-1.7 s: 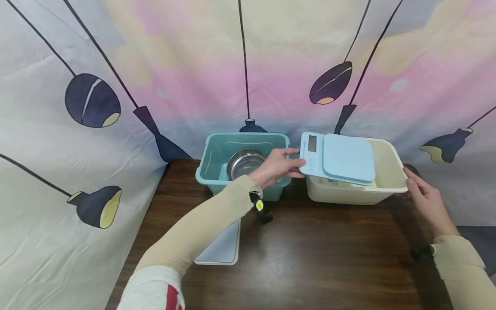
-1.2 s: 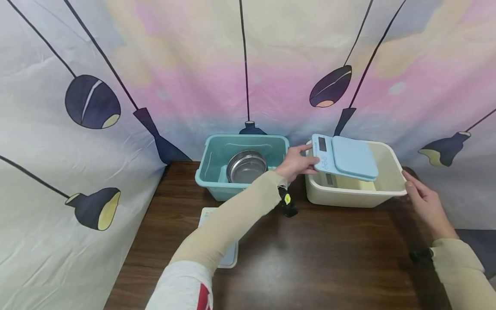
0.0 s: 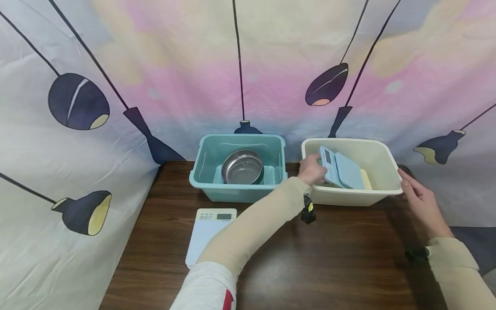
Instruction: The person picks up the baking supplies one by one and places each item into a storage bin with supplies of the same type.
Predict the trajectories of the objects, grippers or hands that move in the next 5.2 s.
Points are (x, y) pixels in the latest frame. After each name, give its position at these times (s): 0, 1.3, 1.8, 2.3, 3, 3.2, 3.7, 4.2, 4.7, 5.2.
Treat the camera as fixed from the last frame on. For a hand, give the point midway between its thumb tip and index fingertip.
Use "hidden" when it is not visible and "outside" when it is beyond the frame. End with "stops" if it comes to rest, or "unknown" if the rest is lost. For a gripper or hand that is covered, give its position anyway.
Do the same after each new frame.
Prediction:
light blue kitchen scale: (342, 170) hidden (353, 174) stops

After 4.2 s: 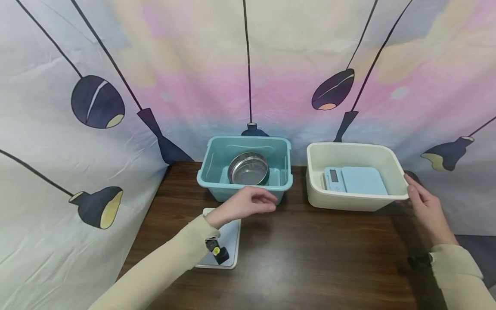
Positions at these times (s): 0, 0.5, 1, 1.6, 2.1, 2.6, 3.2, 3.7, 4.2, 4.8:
white kitchen scale with pale lavender platform: (219, 238) (219, 238) (219, 238) (219, 238) (219, 238) (218, 238) (219, 238) (220, 244) (221, 247) (235, 244)
left hand: (270, 207) (230, 213) (208, 212) (206, 214) (205, 213) (203, 224) (204, 224) (208, 214) (207, 220) (210, 222)

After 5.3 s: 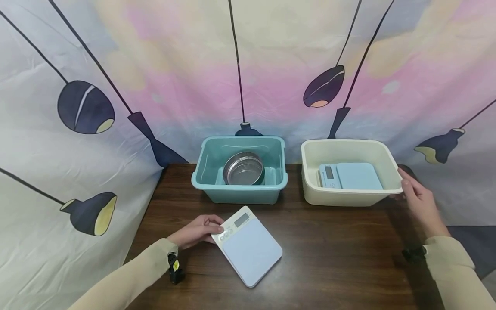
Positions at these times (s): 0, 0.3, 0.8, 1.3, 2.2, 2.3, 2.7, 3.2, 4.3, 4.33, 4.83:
white kitchen scale with pale lavender platform: (247, 245) (254, 245) (266, 248) (281, 247) (295, 221) (297, 216) (307, 187) (310, 160) (341, 146) (342, 147) (347, 158)
left hand: (218, 228) (223, 230) (234, 231) (245, 235) (254, 208) (256, 205) (263, 183) (268, 161) (312, 150) (313, 150) (323, 158)

